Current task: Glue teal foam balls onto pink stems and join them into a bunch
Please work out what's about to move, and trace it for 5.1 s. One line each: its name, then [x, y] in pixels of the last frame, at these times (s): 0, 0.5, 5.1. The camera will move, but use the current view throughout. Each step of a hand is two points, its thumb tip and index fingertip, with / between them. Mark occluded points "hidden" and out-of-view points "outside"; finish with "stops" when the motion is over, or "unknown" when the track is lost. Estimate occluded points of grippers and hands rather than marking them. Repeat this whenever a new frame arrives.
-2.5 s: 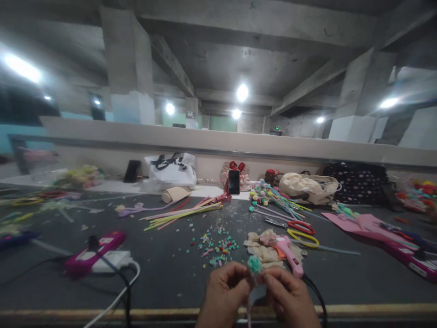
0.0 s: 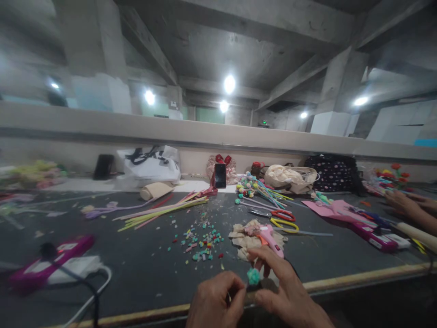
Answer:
right hand: [256, 295]/[252, 258] [270, 263]/[278, 287] unknown

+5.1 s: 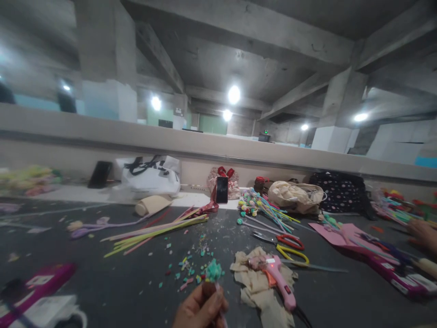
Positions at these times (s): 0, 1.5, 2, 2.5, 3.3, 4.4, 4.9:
pink stem with teal foam flower: hidden hidden [205, 283] [212, 311] [218, 320] [229, 317] [234, 315]
pink stem with teal foam flower: hidden hidden [243, 233] [246, 303] [255, 285] hidden [222, 320]
pink stem with small teal foam bud: hidden hidden [241, 232] [245, 302] [250, 288] [243, 321] [243, 321]

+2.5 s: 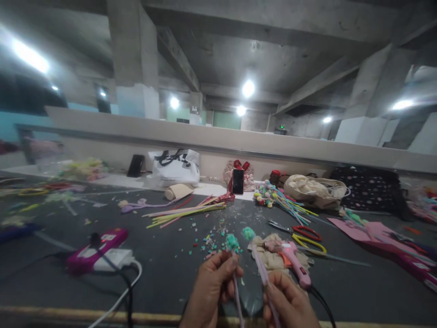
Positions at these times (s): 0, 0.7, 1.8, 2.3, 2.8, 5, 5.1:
pink stem with teal foam flower: [235, 272] [240, 278] [250, 276] [254, 277] [259, 287] [257, 295] [257, 294]
pink stem with teal foam flower: [263, 272] [271, 262] hidden [243, 279] [246, 283] [247, 297] [247, 300]
pink stem with small teal foam bud: [264, 267] [267, 262] [262, 277] stops
left hand: [237, 255]/[238, 264] [243, 259]/[243, 267] [257, 290]/[256, 291] [252, 285]/[250, 298] [259, 302]/[254, 306] [261, 316]/[259, 319] [262, 316]/[262, 313]
right hand: [266, 280]/[266, 297] [279, 272]/[278, 279] unknown

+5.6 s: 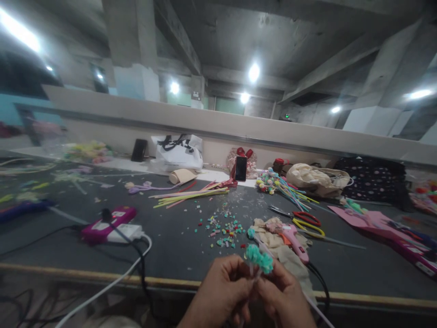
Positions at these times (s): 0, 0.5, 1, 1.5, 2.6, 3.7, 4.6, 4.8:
pink stem with teal foam flower: [264, 267] [267, 268] [268, 270] [264, 267] [318, 266] [325, 279] [321, 276] [274, 305]
pink stem with teal foam flower: [252, 266] [248, 261] [249, 262] [246, 262] [245, 262] [251, 260] [261, 263] [265, 271]
left hand: [258, 283]/[256, 286] [253, 260]/[252, 270] [258, 273]/[254, 272] [257, 269]/[248, 268] [254, 271]/[247, 269] [256, 274]/[255, 278] [254, 275]/[254, 279] [257, 283]/[255, 292]
right hand: [257, 281]/[253, 275] [256, 274]/[254, 278] [256, 274]/[255, 274] [254, 274]/[252, 273] [256, 278]/[254, 283] [262, 283]/[261, 290] [264, 277]/[261, 289] [264, 289]/[260, 298]

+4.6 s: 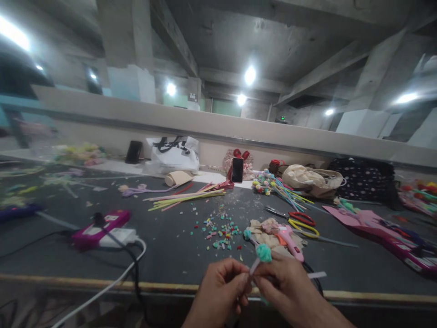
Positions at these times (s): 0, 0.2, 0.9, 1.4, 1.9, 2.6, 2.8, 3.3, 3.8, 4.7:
pink stem with teal foam flower: [314, 275] [269, 305] [269, 315] [265, 309] [259, 298] [258, 293] [260, 295] [258, 301] [257, 299] [260, 311]
pink stem with teal foam flower: [256, 264] [260, 272] [262, 278] [258, 273] [252, 264] [249, 260] [247, 259] [248, 264] [244, 261] [247, 269]
left hand: [249, 276]/[249, 281] [252, 284]/[251, 293] [253, 297]/[248, 304] [252, 292]/[249, 303] [246, 279]/[246, 298] [241, 286]/[242, 290] [243, 286]/[242, 290] [242, 293]/[242, 295] [244, 286]/[242, 293] [244, 298]/[244, 307]
right hand: [259, 278]/[256, 291] [259, 290]/[256, 299] [255, 297]/[254, 300] [251, 290]/[249, 296] [251, 286]/[246, 291] [246, 281]/[248, 285] [246, 282]/[250, 282] [244, 288]/[247, 292] [243, 283]/[246, 285] [246, 297]/[248, 300]

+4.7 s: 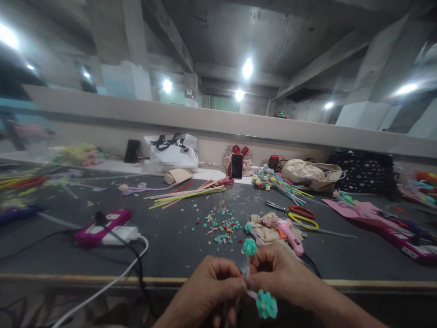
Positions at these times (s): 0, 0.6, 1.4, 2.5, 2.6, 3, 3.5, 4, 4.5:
pink stem with teal foam flower: [261, 301] [265, 308] [249, 248] [242, 249] [241, 255] [254, 282] [258, 291] [253, 289] [254, 297]
pink stem with teal foam flower: [248, 261] [249, 268] [237, 261] [228, 251] [231, 251] [245, 247] [251, 249] [248, 251] [245, 252]
left hand: [246, 288]/[246, 297] [250, 296]/[250, 296] [240, 254]/[243, 252] [234, 250]/[233, 259] [235, 256]/[234, 268] [237, 268]/[237, 285] [241, 280]/[243, 283] [240, 285]/[245, 291] [245, 289]/[246, 295]
right hand: [247, 287]/[249, 290] [250, 299]/[252, 296] [240, 253]/[239, 264] [247, 280]/[236, 277] [249, 274]/[240, 275] [248, 269]/[241, 268] [252, 275]/[250, 276] [254, 277]/[259, 277] [252, 274]/[258, 277]

